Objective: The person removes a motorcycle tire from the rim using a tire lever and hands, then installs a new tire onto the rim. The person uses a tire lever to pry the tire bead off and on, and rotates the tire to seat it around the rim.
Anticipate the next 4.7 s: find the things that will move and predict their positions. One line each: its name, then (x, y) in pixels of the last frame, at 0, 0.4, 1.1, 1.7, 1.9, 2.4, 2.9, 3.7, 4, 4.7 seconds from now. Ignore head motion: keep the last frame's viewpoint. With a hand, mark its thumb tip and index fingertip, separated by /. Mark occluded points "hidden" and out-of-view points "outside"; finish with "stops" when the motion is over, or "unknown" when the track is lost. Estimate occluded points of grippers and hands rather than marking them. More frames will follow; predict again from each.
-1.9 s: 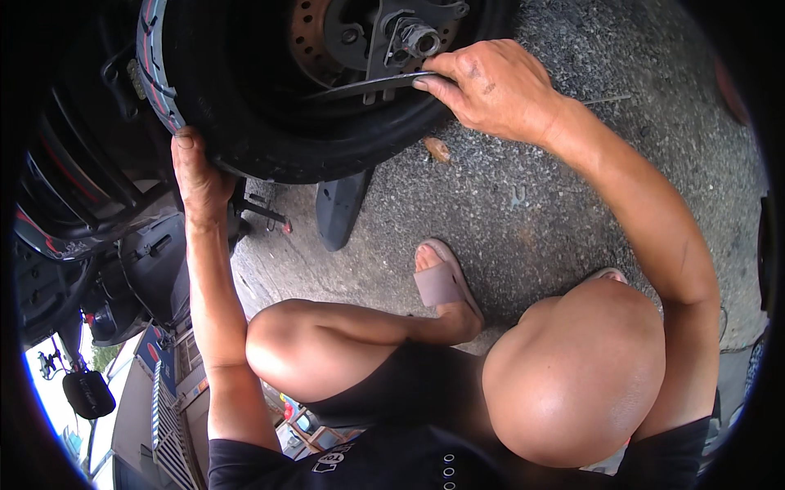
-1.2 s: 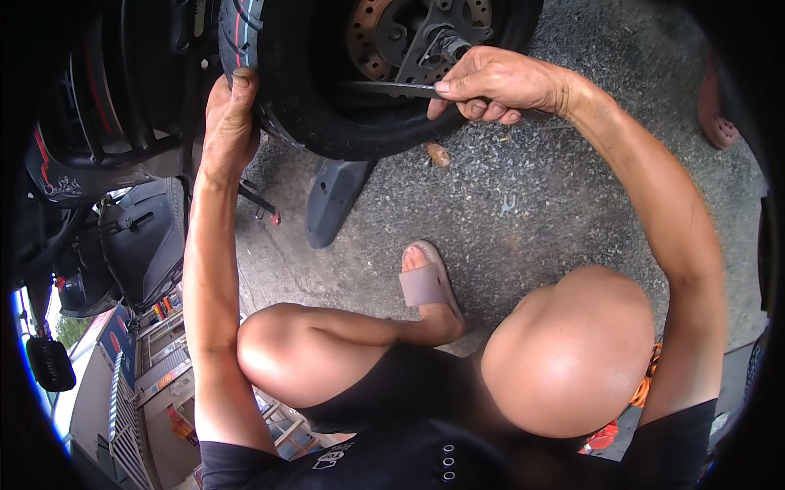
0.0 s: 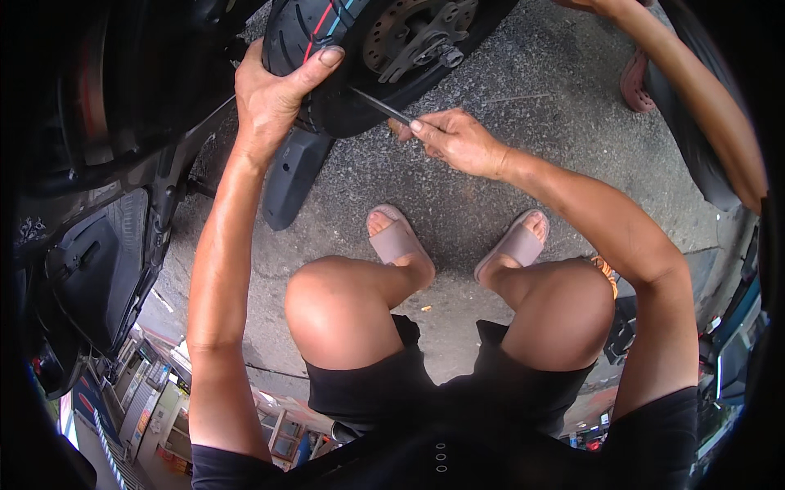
black tire with red and blue stripes: (337, 61) (346, 41) (352, 40) (353, 33) (353, 30) (353, 23) (365, 21) (367, 23) (362, 26) (397, 2)
wheel rim with hub motor and brake disc: (417, 37) (429, 50) hidden hidden hidden hidden hidden hidden hidden hidden
flat metal tire lever: (392, 113) (412, 112) (401, 135) (387, 133) (382, 137) (373, 139) (362, 142) (345, 149) (369, 134) (453, 85)
left hand: (344, 54)/(309, 39) (368, 59)/(313, 37) (369, 70)/(309, 39) (361, 59)/(312, 27) (359, 57)/(312, 25) (352, 54)/(308, 23) (336, 30)/(305, 27) (303, 12)/(299, 28) (310, 17)/(301, 34) outside/(321, 17)
right hand: (410, 121)/(407, 140) (419, 120)/(420, 137) (409, 144)/(408, 161) (395, 148)/(399, 173) (386, 150)/(398, 181) (378, 153)/(389, 186) (368, 157)/(378, 189) (350, 163)/(357, 196) (376, 150)/(390, 181) (460, 92)/(489, 110)

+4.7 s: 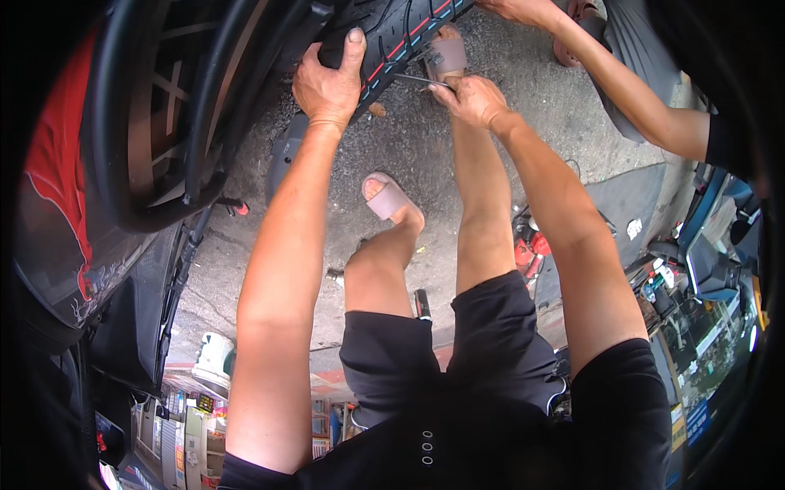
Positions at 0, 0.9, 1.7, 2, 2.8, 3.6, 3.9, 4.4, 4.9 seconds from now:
black tire with red and blue stripes: (392, 37) (440, 58) (448, 103) (446, 117) (451, 120) (447, 111) (429, 114) (406, 121) (419, 109)
wheel rim with hub motor and brake disc: hidden (380, 23) (396, 56) (395, 67) (397, 78) (378, 78) (375, 80) (393, 66) (394, 60)
flat metal tire lever: (423, 81) (520, 28) (483, 6) (480, 25) (478, 63) (362, 130) (383, 141) (394, 131) (395, 139)
left hand: (367, 37)/(324, 44) (432, 85)/(372, 75) (444, 146)/(386, 112) (426, 145)/(365, 133) (389, 121)/(401, 176) (391, 115)/(404, 167) (396, 110)/(411, 163) (426, 103)/(437, 155) (455, 107)/(468, 149)
right hand: (431, 88)/(450, 94) (492, 50)/(488, 72) (473, 51)/(510, 63) (466, 75)/(504, 87) (539, 111)/(532, 112) (387, 113)/(365, 101) (426, 131)/(427, 122) (439, 172)/(425, 169) (437, 186)/(432, 171)

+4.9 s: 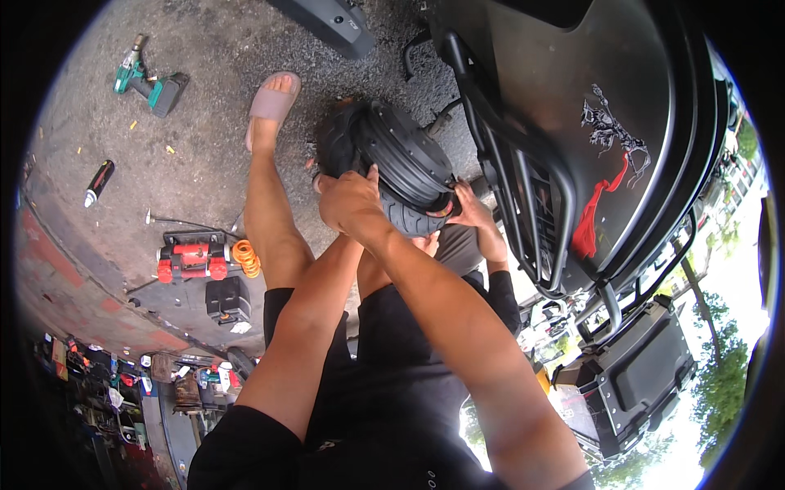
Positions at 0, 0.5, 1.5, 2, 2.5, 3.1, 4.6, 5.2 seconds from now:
black tire with red and blue stripes: (362, 159) (354, 151) (370, 183) (391, 189) (383, 197) (379, 198) (383, 201) (388, 197)
wheel rim with hub motor and brake disc: (408, 153) (410, 153) (406, 164) (430, 170) (422, 170) (417, 166) (405, 156) (413, 151)
flat metal tire lever: (365, 159) (360, 145) (393, 143) (405, 137) (395, 142) (398, 135) (401, 171) (412, 191)
left hand: (371, 192)/(323, 195) (381, 179)/(336, 186) (389, 170)/(329, 166) (401, 167)/(403, 119) (391, 159)/(390, 131) (386, 154)/(387, 138) (375, 144)/(377, 139) (370, 131)/(370, 135)
right hand: (329, 195)/(328, 182) (350, 193)/(351, 188) (423, 138)/(421, 136) (432, 137)/(430, 135) (422, 129)/(419, 127) (422, 120)/(421, 118) (431, 170)/(433, 175) (448, 213)/(458, 210)

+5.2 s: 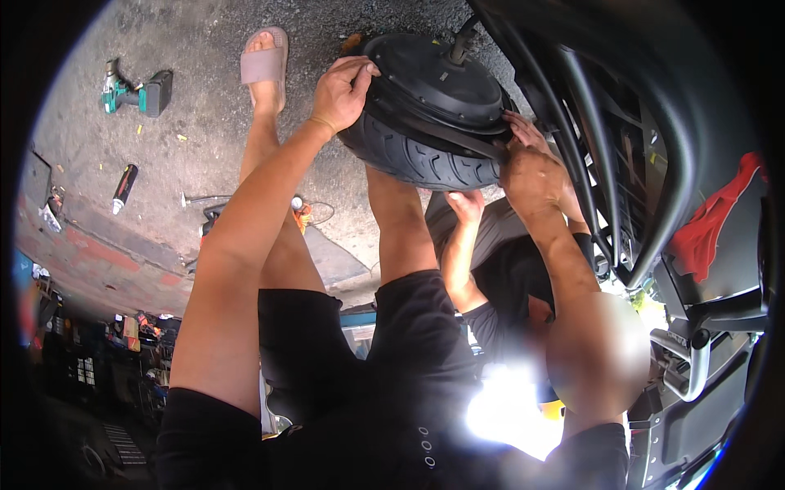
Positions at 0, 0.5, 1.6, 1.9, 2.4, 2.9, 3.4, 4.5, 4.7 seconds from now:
black tire with red and blue stripes: (411, 147) (419, 137) (410, 113) (397, 131) (408, 126) (442, 106) (441, 99) (462, 100) (460, 95)
wheel rim with hub motor and brake disc: (435, 83) (444, 81) hidden hidden (414, 147) (439, 130) (431, 121) stops
flat metal tire lever: (448, 135) (491, 218) (313, 215) (310, 173) (312, 147) (319, 155) (319, 155) hidden hidden
left hand: (370, 68)/(374, 72) (441, 193)/(455, 124) (469, 161)/(500, 85) (477, 174)/(499, 128) (472, 168)/(501, 129) (508, 152)/(528, 106) (498, 144)/(526, 81) (441, 63)/(435, 40) (444, 59)/(439, 44)
right hand: (497, 161)/(510, 157) (482, 267)/(470, 286) (294, 232)/(264, 233) (289, 178)/(274, 180) (289, 151)/(289, 149) (326, 78)/(334, 87) (331, 85)/(334, 83) (372, 84)/(391, 85) (360, 71)/(388, 78)

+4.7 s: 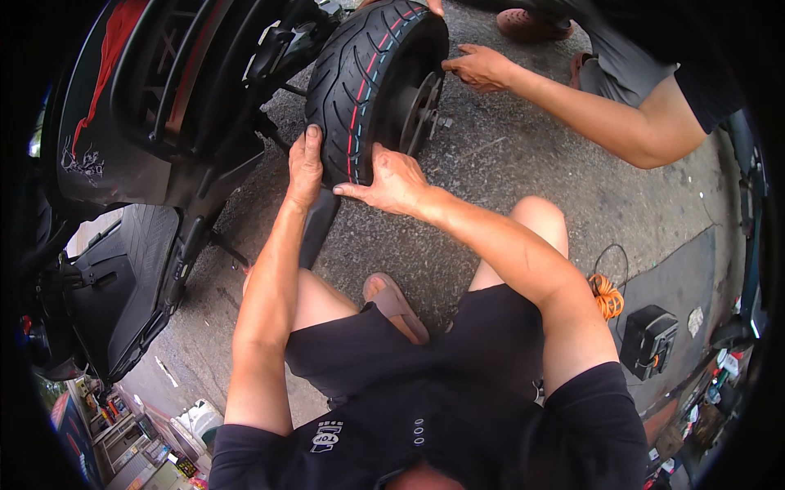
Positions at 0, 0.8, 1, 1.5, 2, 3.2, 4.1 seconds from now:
black tire with red and blue stripes: (368, 92) (378, 93) (385, 96) (379, 92) (390, 80) (383, 100) (373, 104)
wheel rim with hub motor and brake disc: (415, 110) (429, 84) (439, 82) (424, 93) (431, 92) (421, 111) (411, 121)
left hand: (312, 123)/(332, 124) (354, 22)/(354, 64) (332, 44)/(337, 73) (324, 60)/(337, 77) (352, 32)/(351, 65) (373, 70)/(333, 55) (377, 79)/(328, 54)
right hand: (340, 188)/(374, 159) (339, 91)/(376, 104) (357, 86)/(391, 103) (345, 150)/(386, 134) (329, 131)/(377, 130) (408, 139)/(414, 140) (443, 90)/(433, 70)

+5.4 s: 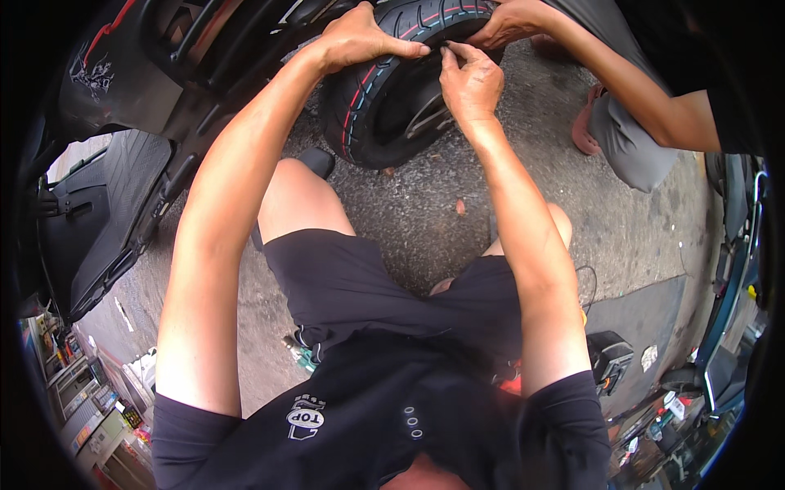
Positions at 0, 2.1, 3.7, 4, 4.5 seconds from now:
black tire with red and blue stripes: (392, 80) (389, 111) (387, 78) (395, 75) (400, 83)
wheel rim with hub motor and brake disc: (417, 104) (435, 100) (423, 95) (428, 93) (440, 90)
flat metal tire lever: (493, 229) (492, 251) (447, 22) (448, 21) (508, 155)
left hand: (428, 54)/(411, 20) (443, 28)/(423, 6) (421, 31)/(408, 13) (426, 31)/(416, 11) (436, 34)/(420, 12)
right hand: (444, 48)/(446, 45) (487, 257)/(499, 254) (446, 28)/(450, 24) (438, 28)/(448, 25) (501, 174)/(509, 175)

